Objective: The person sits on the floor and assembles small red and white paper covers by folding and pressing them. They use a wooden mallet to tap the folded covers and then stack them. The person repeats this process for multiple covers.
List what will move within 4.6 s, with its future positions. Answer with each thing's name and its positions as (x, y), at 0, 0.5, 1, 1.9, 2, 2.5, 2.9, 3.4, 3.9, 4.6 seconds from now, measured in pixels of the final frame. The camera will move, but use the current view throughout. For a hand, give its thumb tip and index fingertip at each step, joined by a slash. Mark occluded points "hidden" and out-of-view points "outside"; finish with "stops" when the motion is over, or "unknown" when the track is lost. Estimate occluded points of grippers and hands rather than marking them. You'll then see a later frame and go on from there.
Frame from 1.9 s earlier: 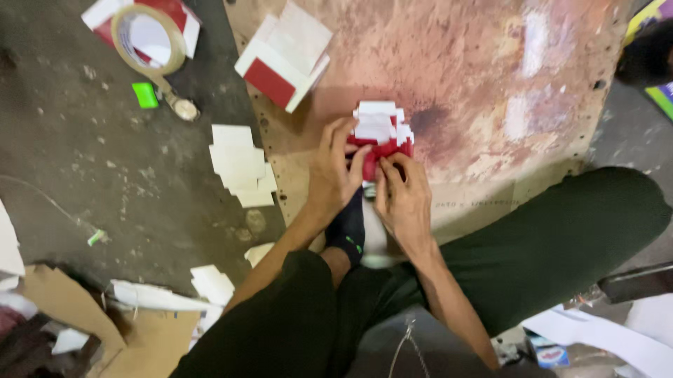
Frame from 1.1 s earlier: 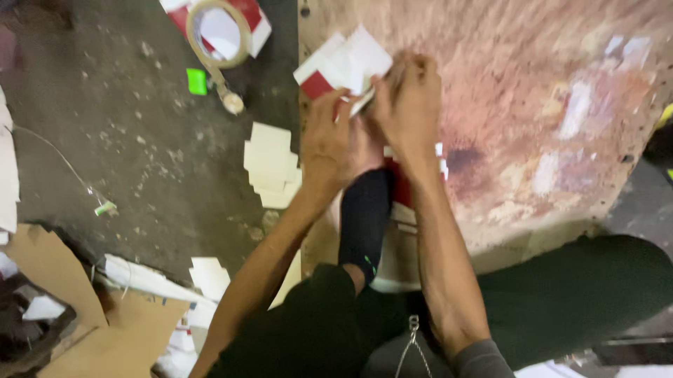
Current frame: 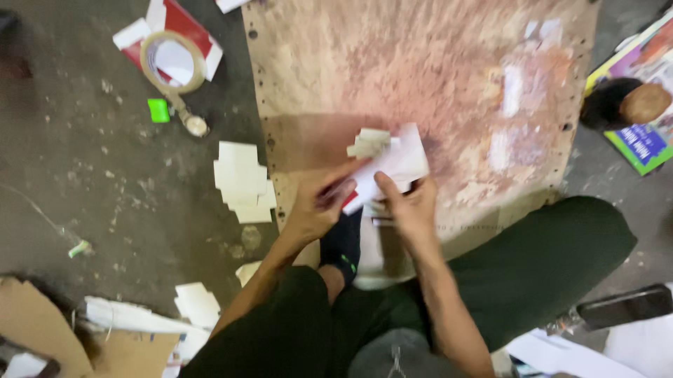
loose bunch of red and white paper covers: (381, 170) (359, 145) (360, 167) (368, 166) (373, 194) (363, 198) (363, 177) (352, 193) (356, 197) (356, 190)
left hand: (355, 186)/(358, 177) (329, 190)/(326, 165) (342, 187)/(343, 175) (353, 191)/(352, 170) (353, 197)/(355, 175) (346, 193)/(343, 174) (344, 181)/(343, 171) (341, 197)/(340, 184) (338, 192)/(321, 169) (348, 185)/(344, 170)
right hand: (379, 182)/(386, 174) (391, 251)/(399, 222) (389, 206)/(389, 193) (401, 202)/(402, 189) (399, 204)/(402, 191) (392, 199)/(393, 182) (387, 201)/(388, 188) (382, 197)/(393, 180) stops

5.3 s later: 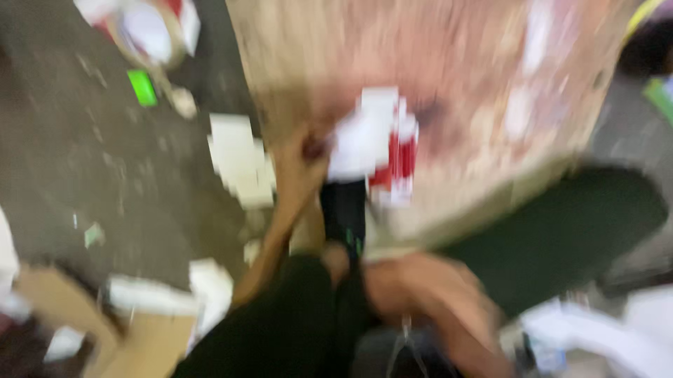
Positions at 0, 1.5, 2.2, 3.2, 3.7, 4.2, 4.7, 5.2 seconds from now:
loose bunch of red and white paper covers: (353, 145) (364, 139) (350, 117) (342, 115) (342, 123) (355, 138) (359, 150) (346, 131)
left hand: (332, 149)/(324, 141) (346, 134)/(334, 115) (341, 136)/(331, 121) (343, 143)/(336, 131) (342, 145)/(331, 133) (352, 137)/(341, 131) (353, 146)/(342, 131) (348, 141)/(338, 143)
right hand: (390, 256)/(386, 231) (383, 169)/(388, 151) (379, 171)/(389, 153) (376, 179)/(387, 155) (373, 184)/(385, 158) (375, 176)/(386, 151) (373, 176)/(384, 148) (384, 173)/(390, 157)

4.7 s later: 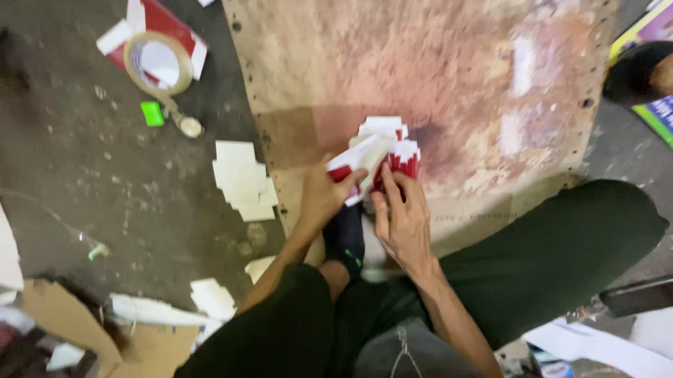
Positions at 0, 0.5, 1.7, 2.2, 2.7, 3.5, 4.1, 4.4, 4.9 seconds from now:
stack of red and white paper covers: (393, 163) (393, 163) (374, 158) (357, 153) (364, 164) (369, 153) (378, 154) (375, 175) (374, 169)
loose bunch of red and white paper covers: (357, 166) (345, 149) hidden hidden hidden hidden hidden hidden hidden
left hand: (352, 162)/(342, 149) (347, 157)/(338, 160) (361, 170)/(372, 143) (379, 191)/(384, 155) (372, 190)/(384, 122) (375, 167)/(382, 158) (385, 183)/(386, 145) (410, 199)/(388, 119) (392, 187)/(395, 124)
right hand: (372, 190)/(381, 163) (382, 188)/(387, 172) (382, 190)/(391, 169) (384, 134)/(409, 96) (391, 183)/(402, 157) (388, 163)/(407, 125) (474, 152)/(431, 119) (478, 176)/(443, 120) (388, 233)/(410, 151)

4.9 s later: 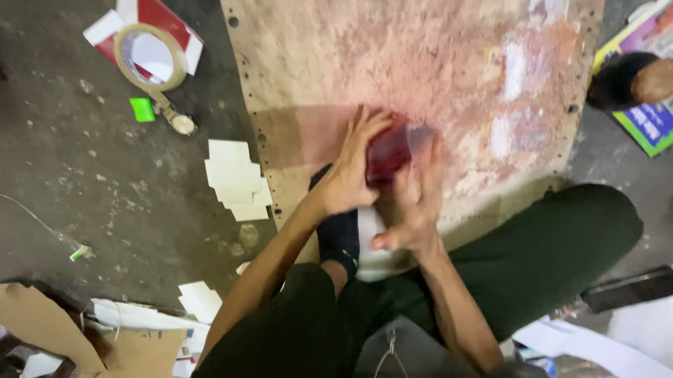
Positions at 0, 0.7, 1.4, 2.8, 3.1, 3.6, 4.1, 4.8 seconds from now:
stack of red and white paper covers: (389, 153) (358, 165) (350, 152) (361, 144) (350, 147) (356, 159) (356, 140) (361, 164)
left hand: (382, 178)/(387, 115) (365, 167)/(359, 133) (369, 180)/(329, 108) (344, 143)/(346, 132) (345, 152)/(347, 141) (349, 166)/(347, 145) (355, 147)/(352, 122) (356, 154)/(362, 134)
right hand: (383, 222)/(404, 141) (391, 133)/(397, 108) (410, 172)/(419, 111) (363, 163)/(397, 125) (365, 173)/(369, 135) (371, 168)/(371, 132) (377, 150)/(389, 114) (373, 148)/(378, 125)

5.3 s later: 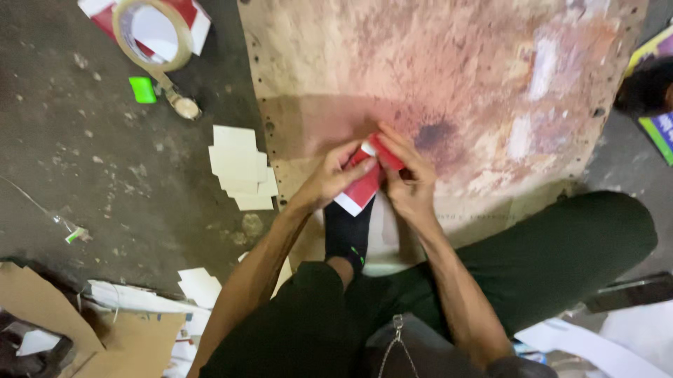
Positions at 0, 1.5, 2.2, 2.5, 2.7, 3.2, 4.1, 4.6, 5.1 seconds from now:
stack of red and white paper covers: (368, 173) (446, 87) (455, 81) (447, 85) (439, 93) (447, 82) (448, 80) (453, 98) (446, 91)
round wooden mallet with dark head: (647, 88) (647, 88) (647, 88) (647, 88) (647, 88) (670, 97) outside (536, 131) (487, 78)
left hand: (375, 159)/(383, 140) (425, 87)/(438, 64) (407, 84)/(417, 54) (412, 115)/(433, 84) (417, 116)/(439, 86) (415, 114)/(429, 81) (403, 116)/(429, 81) (428, 123)/(423, 59) (433, 125)/(424, 61)
right hand: (392, 154)/(393, 127) (407, 115)/(451, 72) (399, 103)/(476, 61) (437, 100)/(516, 65) (447, 97)/(534, 58) (612, 114)/outside outside (490, 124)/(530, 95) (473, 102)/(518, 74)

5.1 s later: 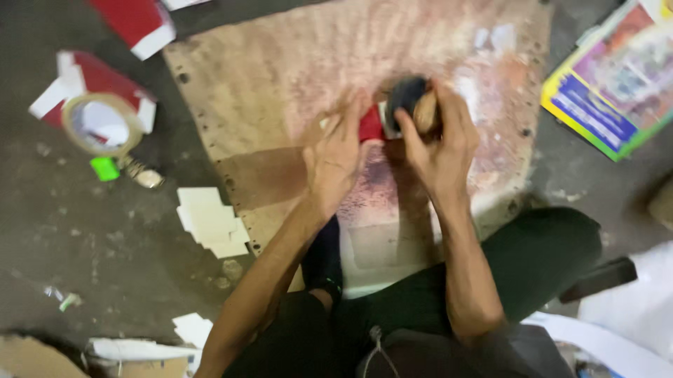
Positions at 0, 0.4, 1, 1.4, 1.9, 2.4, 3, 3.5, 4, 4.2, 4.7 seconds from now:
stack of red and white paper covers: (385, 121) (386, 127) (387, 112) (389, 123) (374, 120) (374, 122) (379, 123) (381, 115) (380, 112) (376, 122) (399, 108)
round wooden mallet with dark head: (415, 107) (466, 105) outside (460, 148) (408, 106) (448, 98) (417, 96) (460, 130) (448, 74) (412, 134) (540, 53)
left hand: (381, 152)/(359, 99) (365, 149)/(348, 102) (371, 139)/(347, 93) (375, 148)/(352, 99) (371, 147)/(349, 100) (369, 151)/(347, 106) (372, 151)/(349, 100) (366, 144)/(346, 95) (370, 136)/(340, 82) (369, 137)/(339, 79) (368, 139)/(362, 122)
right hand: (409, 128)/(440, 100) (445, 121)/(457, 93) (648, 67)/outside (425, 147)/(453, 118) (401, 129)/(430, 98) (445, 125)/(460, 96) (405, 120)/(436, 93) (441, 142)/(469, 111) (400, 85)/(427, 50) (386, 121)/(417, 90) (500, 78)/(551, 50)

